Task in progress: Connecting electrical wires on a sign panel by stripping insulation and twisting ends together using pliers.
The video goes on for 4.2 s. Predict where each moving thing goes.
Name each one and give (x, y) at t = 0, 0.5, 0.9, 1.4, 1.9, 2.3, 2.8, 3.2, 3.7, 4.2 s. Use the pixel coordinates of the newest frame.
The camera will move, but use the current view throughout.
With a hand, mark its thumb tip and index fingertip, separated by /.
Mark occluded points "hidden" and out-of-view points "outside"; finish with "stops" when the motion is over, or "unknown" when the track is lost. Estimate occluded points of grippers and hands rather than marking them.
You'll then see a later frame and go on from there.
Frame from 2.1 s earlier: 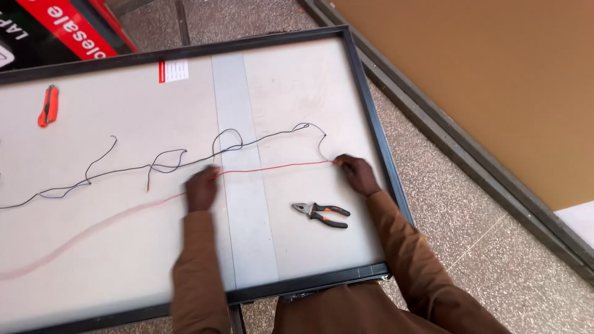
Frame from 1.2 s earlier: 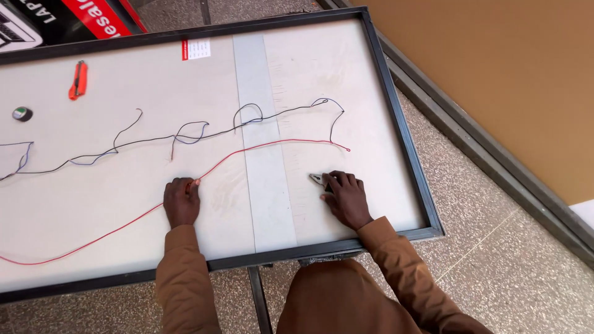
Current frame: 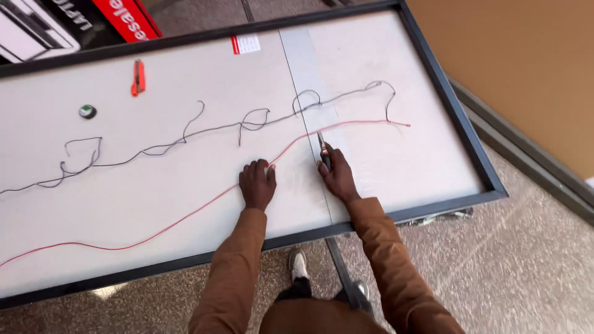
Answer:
black and orange pliers: (324, 151) (313, 151) (309, 151) (304, 150) (304, 149) (304, 147) (283, 158) stops
long red wire: (190, 215) (183, 204) (190, 188) (183, 191) (163, 176) (173, 177) (173, 177) (173, 177) (172, 185) (179, 184)
black and blue branched wire: (184, 137) (184, 137) (184, 137) (184, 137) (166, 142) (167, 142) (167, 142) (169, 150) (164, 158) (166, 145)
left hand: (271, 166)/(267, 167) (293, 123)/(293, 129) (283, 132)/(279, 131) (274, 126)/(272, 130) (275, 114)/(276, 101) (266, 109)/(266, 110) (257, 113)/(258, 115) (258, 108)/(258, 111) (267, 118)/(270, 123) (257, 106)/(256, 106)
right hand: (319, 162)/(325, 143) (307, 164)/(309, 143) (304, 165)/(309, 145) (296, 159)/(305, 143) (296, 157)/(305, 141) (294, 156)/(303, 140) (279, 164)/(284, 154) (293, 137)/(289, 126) (285, 129)/(276, 110) (295, 131)/(291, 126)

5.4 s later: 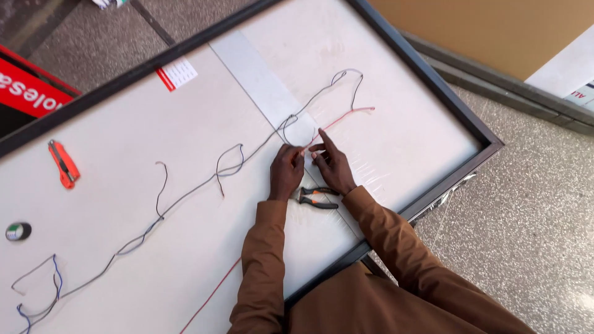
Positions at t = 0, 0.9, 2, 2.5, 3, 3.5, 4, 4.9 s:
black and orange pliers: (311, 197) (314, 190) (294, 163) (299, 169) (291, 153) (294, 156) (296, 162) (297, 192)
long red wire: (219, 283) (214, 284) (189, 287) (175, 266) (154, 212) (156, 206) (161, 231) (175, 227)
left hand: (301, 152)/(303, 150) (273, 161)/(276, 160) (273, 163)/(278, 157) (266, 163)/(275, 156) (258, 145)/(267, 142) (260, 148)/(268, 147) (278, 168)/(282, 165) (276, 150)/(279, 151)
right hand: (314, 154)/(318, 130) (323, 194)/(307, 194) (292, 172)/(286, 157) (292, 179)/(289, 171) (291, 165)/(284, 159) (290, 168)/(285, 155) (289, 176)/(285, 161) (295, 204)/(291, 189)

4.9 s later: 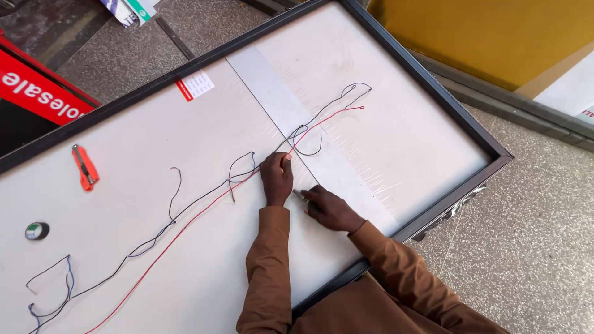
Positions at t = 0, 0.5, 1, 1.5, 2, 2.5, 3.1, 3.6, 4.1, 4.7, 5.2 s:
black and orange pliers: (306, 198) (315, 211) stops
long red wire: (188, 225) (185, 227) (188, 228) (187, 231) (185, 234) (191, 229) (195, 227) (193, 228) (197, 233) (199, 238) (195, 243)
left hand: (287, 156)/(290, 158) (289, 157)/(291, 161) (298, 167)/(301, 166) (301, 175)/(305, 167) (299, 169)/(300, 164) (298, 169)/(300, 166) (302, 171)/(301, 171) (299, 172)/(298, 170) (301, 170)/(303, 167) (304, 173)/(307, 170) (296, 165)/(299, 163)
right hand: (304, 209)/(300, 194) (324, 153)/(332, 140) (302, 175)/(298, 174) (305, 171)/(302, 172) (303, 170)/(299, 170) (304, 168)/(301, 169) (306, 165)/(301, 166) (305, 164)/(301, 163) (304, 161)/(303, 161) (308, 164)/(305, 164) (303, 168)/(302, 166)

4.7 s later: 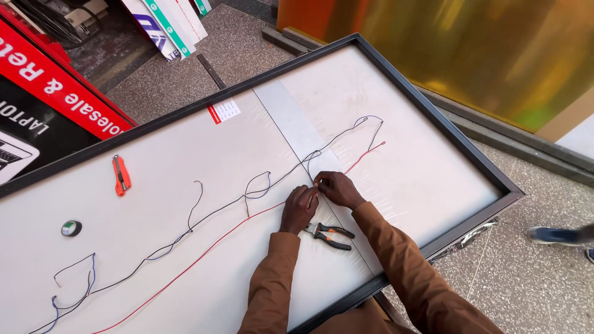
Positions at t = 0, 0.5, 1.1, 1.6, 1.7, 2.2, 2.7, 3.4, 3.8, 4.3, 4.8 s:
long red wire: (212, 247) (207, 251) (207, 255) (207, 253) (209, 252) (207, 250) (198, 247) (195, 247) (197, 247) (204, 254) (206, 253)
left hand: (315, 194)/(318, 191) (308, 186)/(311, 184) (305, 178)/(308, 175) (303, 181)/(305, 177) (304, 183)/(305, 178) (309, 181)/(310, 179) (309, 180)/(310, 178) (307, 179)/(311, 181) (307, 179)/(310, 181) (307, 181)/(309, 177) (307, 178)/(308, 176)
right hand: (319, 186)/(316, 186) (314, 189)/(313, 187) (308, 179)/(308, 176) (308, 174)/(307, 172) (308, 174)/(309, 171) (315, 173)/(314, 175) (313, 187)/(310, 178) (315, 181)/(306, 179) (314, 178)/(307, 176) (316, 177)/(309, 176) (312, 176)/(309, 165)

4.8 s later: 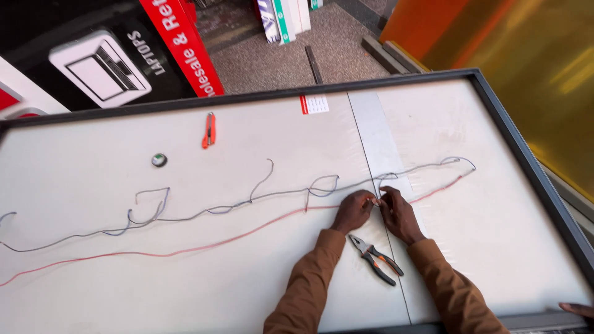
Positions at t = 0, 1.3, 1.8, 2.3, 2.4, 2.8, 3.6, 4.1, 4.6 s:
right hand: (380, 200)/(382, 188) (382, 202)/(383, 209) (382, 212)/(382, 198) (384, 202)/(382, 202) (382, 198)/(382, 204) (386, 199)/(387, 195) (387, 207)/(380, 214) (381, 205)/(381, 202) (380, 203)/(382, 211)

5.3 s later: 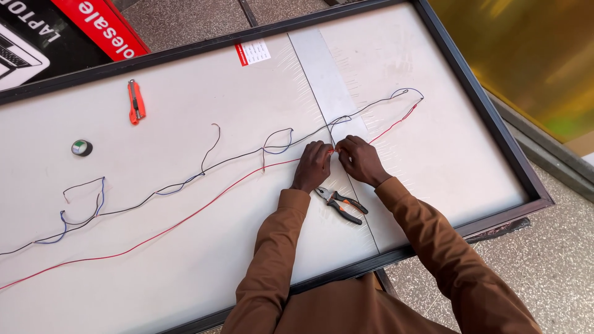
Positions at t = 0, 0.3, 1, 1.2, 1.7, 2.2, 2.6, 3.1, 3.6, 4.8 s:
long red wire: (215, 199) (216, 202) (215, 199) (215, 203) (217, 200) (219, 210) (216, 212) (209, 230) stops
left hand: (330, 152)/(333, 150) (330, 155)/(335, 151) (332, 154)/(336, 151) (330, 152)/(334, 150) (329, 154)/(333, 152) (338, 157)/(336, 159) (308, 163)/(303, 167) (263, 165)/(251, 162) (259, 172)/(261, 160) (249, 184)/(245, 174)
right hand: (340, 149)/(337, 148) (341, 152)/(340, 158) (342, 147)/(340, 155) (340, 142)/(337, 148) (337, 151)/(337, 153) (341, 154)/(346, 157) (337, 154)/(342, 154) (335, 163)/(338, 161) (297, 165)/(292, 151) (296, 177)/(290, 174)

